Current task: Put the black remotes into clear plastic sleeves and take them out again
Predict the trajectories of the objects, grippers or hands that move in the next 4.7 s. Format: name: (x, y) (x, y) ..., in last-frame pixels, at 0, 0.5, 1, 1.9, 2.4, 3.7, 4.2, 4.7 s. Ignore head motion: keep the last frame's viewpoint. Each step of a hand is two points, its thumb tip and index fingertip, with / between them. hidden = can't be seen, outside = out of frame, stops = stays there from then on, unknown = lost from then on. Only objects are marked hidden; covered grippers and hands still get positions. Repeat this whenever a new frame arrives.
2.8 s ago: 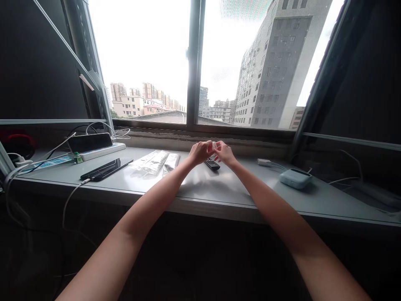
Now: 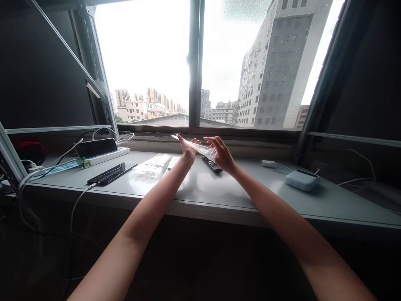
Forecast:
black remote control: (212, 166) (212, 166) (212, 166) (212, 165) (208, 164) (202, 150) (200, 153) (199, 151)
clear plastic sleeve: (195, 146) (199, 145) (201, 141) (186, 143) (180, 143) hidden hidden hidden
left hand: (186, 131)/(194, 135) (189, 137)/(203, 136) (195, 134)/(208, 136) (182, 136)/(186, 138) (174, 139)/(180, 138) unknown
right hand: (215, 151)/(203, 140) (214, 150)/(205, 143) (211, 151)/(206, 144) (209, 164)/(210, 155) (214, 168)/(210, 163) (212, 155)/(205, 148) (207, 157)/(202, 149) (205, 157)/(202, 148)

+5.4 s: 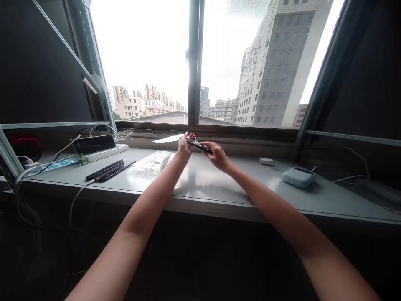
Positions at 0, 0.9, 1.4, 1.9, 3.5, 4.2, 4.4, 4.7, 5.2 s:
black remote control: (199, 145) (201, 141) (206, 144) (209, 146) (194, 147) (200, 142) (200, 139) (194, 145) (195, 143)
clear plastic sleeve: (171, 139) (184, 140) (194, 136) (183, 127) (177, 133) (194, 133) (197, 134) (189, 140) (191, 140)
left hand: (187, 132)/(188, 131) (198, 131)/(202, 133) (208, 135)/(211, 138) (202, 126)/(207, 129) (183, 135)/(188, 132) (199, 136)/(204, 135) (200, 133)/(205, 134) (182, 130)/(190, 131) (187, 135)/(194, 133)
right hand: (204, 152)/(200, 145) (207, 153)/(205, 140) (204, 152)/(206, 135) (204, 146)/(205, 137) (198, 160)/(195, 144) (202, 150)/(208, 133) (204, 147)/(203, 134) (200, 153)/(197, 144) (200, 155)/(200, 138)

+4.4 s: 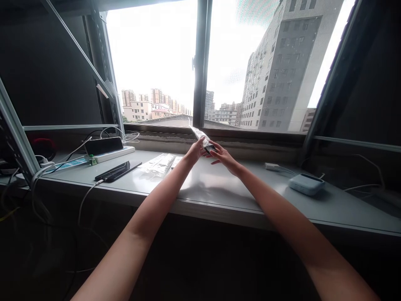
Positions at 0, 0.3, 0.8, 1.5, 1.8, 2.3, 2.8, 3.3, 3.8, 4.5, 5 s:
black remote control: (205, 143) (198, 148) (200, 147) (198, 153) (201, 153) (202, 150) (197, 151) (202, 151) (198, 164) (190, 167) (183, 165)
clear plastic sleeve: (202, 138) (194, 143) (196, 143) (195, 150) (198, 151) (201, 148) (197, 151) (202, 151) (198, 164) (190, 167) (183, 165)
left hand: (205, 137)/(209, 138) (188, 133)/(195, 134) (192, 138)/(199, 136) (185, 141)/(193, 140) (187, 141)/(195, 140) (193, 140)/(201, 140) (185, 139)/(192, 139) (193, 141)/(198, 142) (198, 156)/(196, 154) (201, 158)/(199, 154) unknown
right hand: (208, 151)/(208, 138) (205, 156)/(201, 147) (205, 158)/(205, 142) (205, 162)/(199, 152) (206, 161)/(202, 145) (207, 160)/(202, 149) (206, 163)/(201, 155) (206, 159)/(209, 155) (202, 174)/(201, 171) (206, 178)/(200, 182) (208, 177)/(203, 181)

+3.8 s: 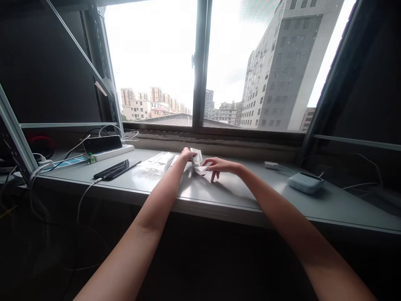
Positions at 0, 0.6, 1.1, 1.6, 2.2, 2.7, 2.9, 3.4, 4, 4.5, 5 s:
black remote control: (197, 162) (189, 166) (182, 163) stops
clear plastic sleeve: (197, 162) (189, 166) (182, 163) stops
right hand: (202, 172)/(200, 169) (206, 177)/(199, 181) (208, 176)/(203, 180) (214, 164)/(210, 167) (230, 170)/(229, 173) stops

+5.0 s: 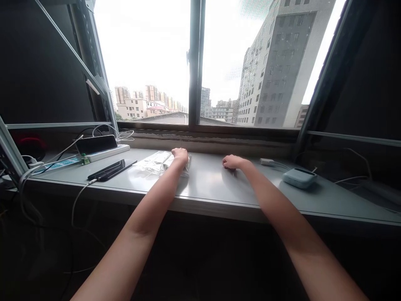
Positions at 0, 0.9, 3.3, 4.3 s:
black remote control: (180, 161) (184, 161) (198, 148) (206, 147)
clear plastic sleeve: (181, 162) (185, 164) (197, 148) (206, 147)
left hand: (186, 160)/(185, 156) (189, 159)/(188, 153) (193, 146)/(197, 143) (201, 142)/(207, 142)
right hand: (227, 167)/(225, 170) (227, 167)/(224, 170) (208, 152)/(203, 148) (212, 147)/(207, 144)

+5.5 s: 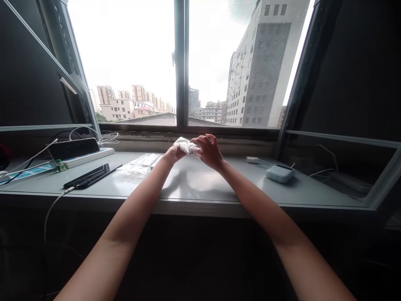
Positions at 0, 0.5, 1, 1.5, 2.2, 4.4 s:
black remote control: (187, 147) (178, 148) (187, 141) (191, 141) (208, 140) (205, 166)
clear plastic sleeve: (186, 146) (176, 147) (180, 140) (163, 150) (187, 156) (188, 166)
left hand: (179, 145)/(185, 143) (164, 146)/(167, 143) (179, 135)/(190, 140) (164, 149)/(170, 147) (186, 152)/(178, 145) (183, 150)/(183, 150)
right hand: (198, 151)/(193, 152) (193, 151)/(187, 152) (201, 145)/(198, 142) (205, 140)/(204, 134) (209, 137)/(211, 135) (202, 161)/(200, 160)

